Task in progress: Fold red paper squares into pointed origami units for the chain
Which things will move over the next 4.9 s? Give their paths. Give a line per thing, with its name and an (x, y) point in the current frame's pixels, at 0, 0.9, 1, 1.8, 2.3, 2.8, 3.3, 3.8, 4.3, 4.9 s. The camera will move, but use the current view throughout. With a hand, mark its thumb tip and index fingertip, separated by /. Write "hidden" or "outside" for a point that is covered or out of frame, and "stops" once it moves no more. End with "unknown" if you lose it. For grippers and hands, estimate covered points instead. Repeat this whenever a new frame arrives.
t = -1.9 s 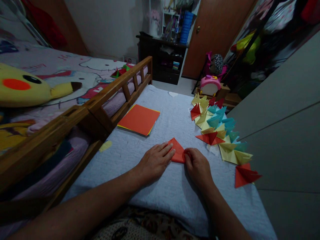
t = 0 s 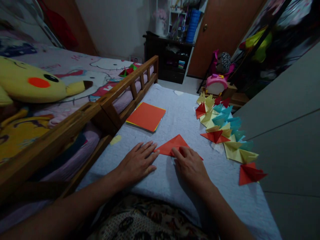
red origami paper sheet: (177, 146) (178, 147) (178, 147) (180, 145) (178, 148) (179, 147) (186, 137) (175, 148) (173, 148) (176, 147)
left hand: (155, 166)/(159, 153) (161, 169)/(165, 157) (159, 168)/(163, 156) (166, 166)/(172, 156) (155, 166)/(158, 155) (158, 158)/(160, 144) (165, 143)/(165, 135) (169, 146)/(169, 134) (164, 148)/(167, 137) (164, 143)/(165, 138)
right hand: (177, 160)/(172, 150) (179, 171)/(178, 156) (186, 171)/(185, 158) (181, 169)/(178, 157) (195, 172)/(193, 161) (197, 162)/(197, 155) (209, 148)/(210, 150) (191, 148)/(186, 142) (178, 153)/(174, 150) (190, 150)/(191, 139)

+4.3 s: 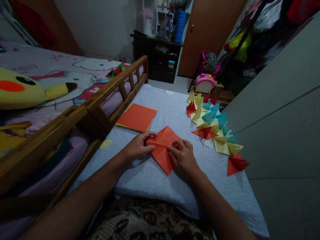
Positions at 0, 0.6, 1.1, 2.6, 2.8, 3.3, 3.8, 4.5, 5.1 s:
red origami paper sheet: (166, 147) (168, 146) (167, 146) (173, 157) (171, 160) (170, 160) (170, 148) stops
left hand: (156, 148)/(159, 137) (156, 142)/(157, 137) (156, 141)/(156, 134) (175, 150)/(176, 150) (174, 151)/(174, 151) (173, 150)/(173, 151) (172, 142)/(170, 141) (167, 138)/(170, 137) (164, 178)/(170, 157)
right hand: (171, 152)/(166, 148) (182, 147)/(183, 137) (183, 151)/(180, 144) (177, 150)/(181, 147) (177, 150)/(179, 146) (175, 151)/(177, 145) (179, 159)/(176, 156) (170, 160)/(169, 162) (172, 165)/(168, 162)

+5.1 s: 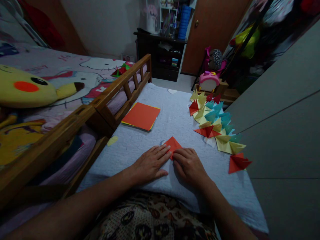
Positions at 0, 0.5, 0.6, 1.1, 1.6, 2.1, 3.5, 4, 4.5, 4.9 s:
red origami paper sheet: (173, 145) (172, 147) (173, 147) (172, 144) (171, 147) (174, 147) (181, 141) stops
left hand: (167, 173)/(172, 154) (165, 180)/(174, 161) (165, 180)/(174, 161) (166, 179)/(172, 164) (165, 179)/(172, 160) (166, 170)/(171, 158) (180, 147)/(179, 139) (183, 146)/(181, 145) (180, 149)/(175, 133) (179, 150)/(177, 135)
right hand: (175, 162)/(170, 159) (181, 163)/(178, 152) (182, 161)/(179, 151) (162, 170)/(160, 149) (173, 151)/(173, 137) (184, 152)/(181, 142) (189, 148)/(189, 148) (189, 146)/(192, 144) stops

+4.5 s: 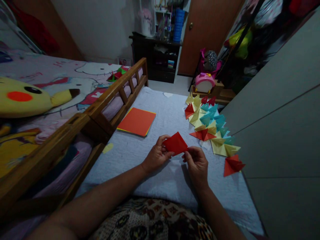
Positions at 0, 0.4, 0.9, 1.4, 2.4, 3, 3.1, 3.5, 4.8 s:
left hand: (175, 154)/(170, 139) (175, 156)/(172, 140) (174, 155)/(171, 142) (176, 155)/(176, 154) (176, 153)/(170, 138) (177, 156)/(171, 141) (177, 156)/(171, 142) (177, 156)/(176, 149) (176, 158)/(176, 148)

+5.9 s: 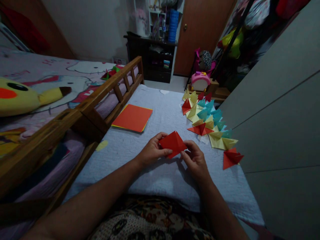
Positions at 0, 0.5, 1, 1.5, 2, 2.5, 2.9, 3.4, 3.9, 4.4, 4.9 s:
left hand: (173, 152)/(169, 140) (173, 152)/(170, 131) (174, 150)/(175, 144) (172, 151)/(170, 134) (170, 150)/(169, 137) (174, 153)/(177, 149) (173, 153)/(178, 149) (173, 153)/(177, 144) (172, 155)/(173, 138) (176, 155)/(176, 139) (176, 155)/(174, 134)
right hand: (181, 152)/(181, 145) (183, 150)/(178, 152) (185, 148)/(189, 141) (185, 147)/(186, 145) (185, 148)/(185, 144) (184, 148)/(186, 143) (183, 148)/(184, 147) (182, 150)/(181, 145) (179, 155)/(174, 149) (181, 152)/(179, 151) (180, 152)/(179, 151)

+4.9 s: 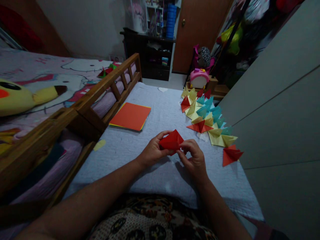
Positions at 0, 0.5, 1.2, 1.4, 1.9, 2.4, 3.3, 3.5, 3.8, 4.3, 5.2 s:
red origami paper sheet: (171, 141) (173, 141) (172, 139) (172, 139) (172, 140) (173, 142) (174, 148) (175, 150) (175, 150) (175, 145) (175, 150)
left hand: (175, 153)/(173, 132) (177, 153)/(176, 143) (176, 149)/(177, 145) (175, 150)/(177, 146) (177, 152)/(178, 144) (177, 151)/(178, 146) (178, 153)/(178, 152) (179, 156)/(177, 154) (178, 155)/(178, 151) (178, 152)/(178, 147) (178, 160)/(176, 158)
right hand: (179, 150)/(178, 149) (181, 148)/(179, 149) (181, 149)/(178, 147) (181, 149)/(178, 145) (179, 149)/(180, 142) (185, 147)/(184, 141) (181, 144)/(180, 147) (183, 144)/(183, 148) (186, 142)/(185, 152) (178, 146)/(177, 147) (183, 143)/(182, 149)

